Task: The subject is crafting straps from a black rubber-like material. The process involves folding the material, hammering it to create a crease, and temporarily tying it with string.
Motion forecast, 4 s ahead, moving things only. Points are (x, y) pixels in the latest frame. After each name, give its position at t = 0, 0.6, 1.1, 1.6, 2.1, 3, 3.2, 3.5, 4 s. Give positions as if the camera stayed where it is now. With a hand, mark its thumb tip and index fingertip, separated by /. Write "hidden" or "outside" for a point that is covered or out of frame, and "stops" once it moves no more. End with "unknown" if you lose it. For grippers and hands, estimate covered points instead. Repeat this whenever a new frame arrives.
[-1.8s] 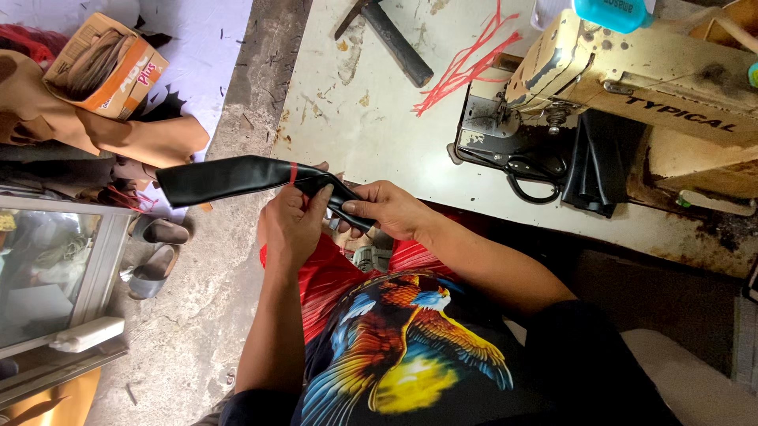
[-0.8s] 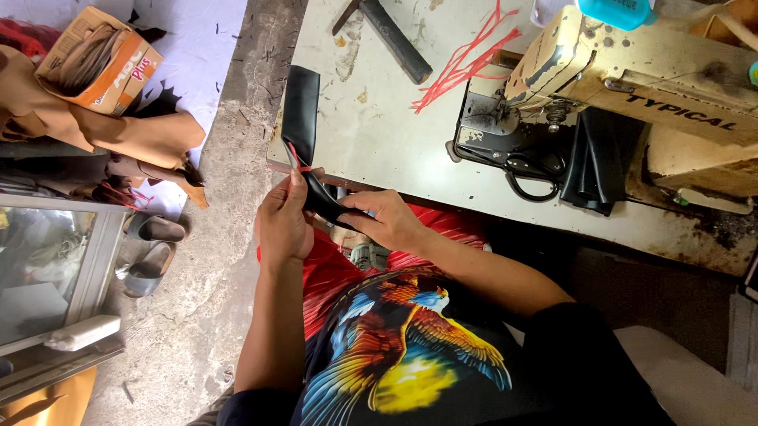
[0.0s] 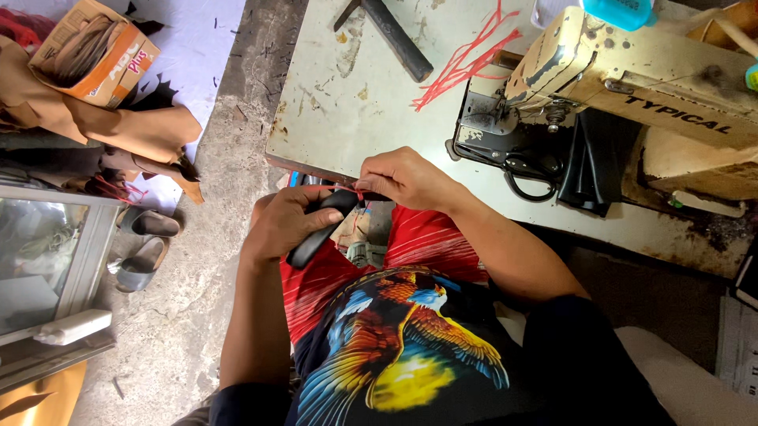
black strap tied with red string: (353, 195) (360, 184) (358, 177) (345, 168) (344, 169) (333, 169) (329, 170) (314, 171) (315, 182)
left hand: (354, 211)/(348, 206) (316, 189)/(325, 210) (285, 176)/(319, 214) (294, 179)/(319, 202) (292, 191)/(322, 210) (286, 185)/(309, 216) (288, 187)/(320, 209) (267, 195)/(302, 204) (283, 199)/(314, 193)
right hand: (358, 177)/(363, 190) (377, 153)/(382, 180) (378, 144)/(374, 174) (370, 145)/(364, 183) (373, 142)/(364, 178) (373, 142)/(363, 179) (366, 150)/(354, 181) (368, 169)/(361, 188) (361, 201)/(352, 212)

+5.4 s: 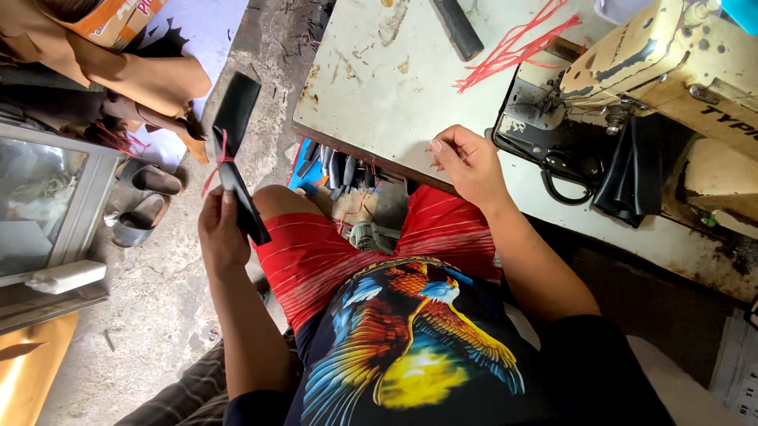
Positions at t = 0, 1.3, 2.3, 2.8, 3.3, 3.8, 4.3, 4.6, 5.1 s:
black rubber strap: (618, 166) (618, 166) (495, 229) (389, 153) (374, 106) (373, 98) stops
right hand: (433, 146)/(430, 152) (459, 165)/(457, 161) (575, 267)/(554, 243) (417, 198)/(407, 199) (403, 155)/(409, 112) (386, 153)/(397, 101) (391, 144)/(399, 93) stops

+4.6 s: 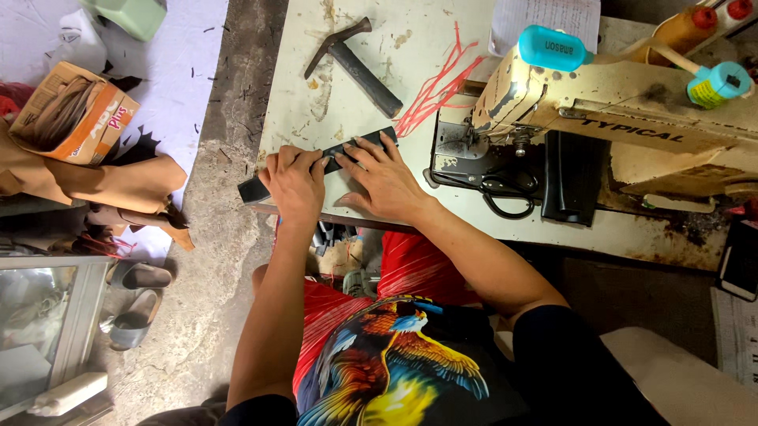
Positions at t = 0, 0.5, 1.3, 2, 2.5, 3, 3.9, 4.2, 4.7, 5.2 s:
left hand: (324, 162)/(320, 157) (322, 153)/(318, 157) (322, 160)/(320, 168) (331, 161)/(326, 153) (330, 155)/(325, 160) (328, 161)/(329, 169) (323, 169)/(324, 168) (311, 175)/(315, 166) (305, 184)/(312, 170) (317, 191)/(310, 170)
right hand: (337, 202)/(336, 155) (336, 204)/(338, 156) (340, 200)/(341, 155) (345, 198)/(348, 154) (344, 198)/(348, 154) (341, 199)/(347, 153) (344, 200)/(336, 153) (340, 198)/(334, 153) (338, 199)/(328, 157) (337, 206)/(322, 167)

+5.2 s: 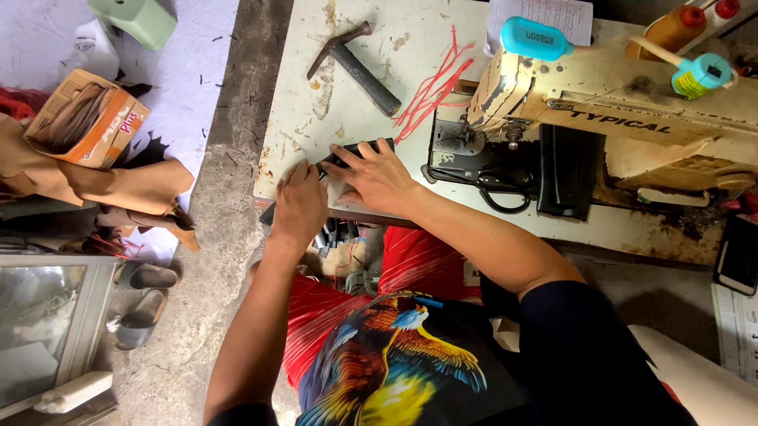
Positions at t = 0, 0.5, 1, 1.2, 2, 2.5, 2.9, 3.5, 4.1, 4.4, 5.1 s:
black rubber strap: (323, 173) (319, 179) (320, 203) (318, 203) (313, 218) (331, 213) (310, 210) (320, 218) (317, 217) (312, 214) (326, 214)
left hand: (318, 188)/(312, 168) (319, 182)/(314, 174) (318, 213)/(316, 209) (323, 211)/(317, 201) (311, 215)/(302, 194) (317, 207)/(329, 208) (303, 220)/(309, 226) (317, 225)/(321, 221) (316, 225)/(309, 208) (305, 226)/(304, 213) (328, 215)/(336, 207)
right hand: (337, 201)/(322, 164) (357, 186)/(353, 141) (326, 194)/(326, 193) (327, 195)/(324, 189) (325, 213)/(328, 207) (334, 222)/(332, 230) (342, 221)/(347, 207) (335, 215)/(350, 220) (329, 214)/(326, 221) (329, 216)/(327, 226) (334, 217)/(329, 230)

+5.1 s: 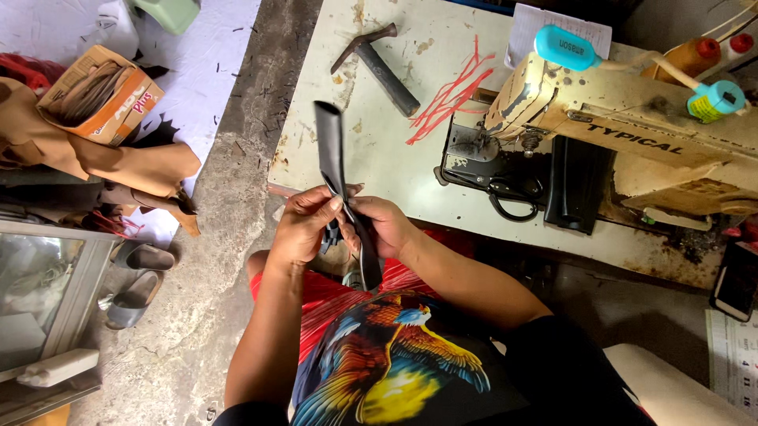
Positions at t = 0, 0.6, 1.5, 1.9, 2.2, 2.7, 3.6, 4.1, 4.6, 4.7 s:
black rubber strap: (341, 200) (333, 198) (335, 182) (335, 176) (319, 178) (323, 168) (323, 158) (339, 156) stops
left hand: (345, 199)/(354, 193) (334, 200)/(341, 202) (318, 186)/(325, 187) (324, 167)/(331, 164) (221, 164)/(281, 165) (319, 171)/(328, 169) (348, 185)/(330, 150) (348, 178)/(325, 149) (351, 163)/(346, 145) (351, 164)/(346, 147)
right hand: (347, 205)/(341, 217) (341, 184)/(339, 181) (358, 178)/(361, 190) (353, 183)/(343, 161) (361, 176)/(358, 175) (335, 216)/(339, 209) (345, 202)/(344, 153) (351, 196)/(357, 152) (357, 201)/(357, 153) (356, 201)/(357, 153)

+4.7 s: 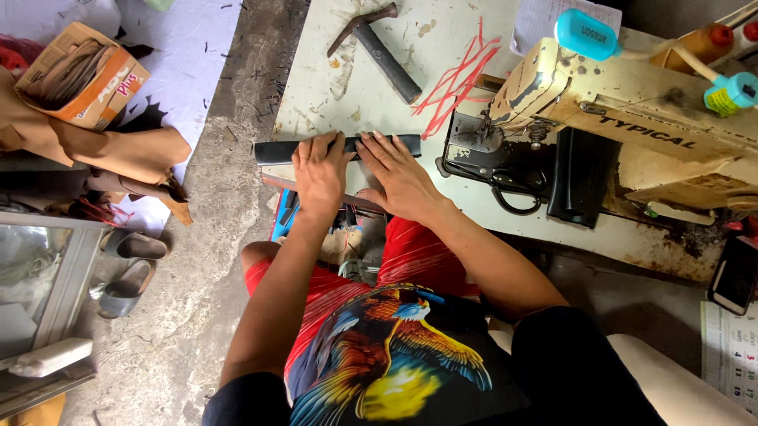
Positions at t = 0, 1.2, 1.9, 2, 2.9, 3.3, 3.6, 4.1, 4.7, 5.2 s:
left hand: (348, 154)/(343, 137) (345, 146)/(338, 148) (343, 147)/(342, 152) (343, 148)/(343, 148) (340, 161)/(346, 154) (329, 164)/(332, 163) (327, 167)/(333, 163) (326, 171)/(341, 156) (339, 164)/(338, 161) (341, 168)/(335, 156)
right hand: (354, 194)/(355, 144) (354, 194)/(358, 145) (352, 194)/(358, 143) (352, 193)/(358, 143) (349, 193)/(353, 135) (350, 192)/(352, 139) (351, 192)/(352, 141) (351, 193)/(351, 144) (354, 205)/(346, 152) (369, 159)/(364, 128)

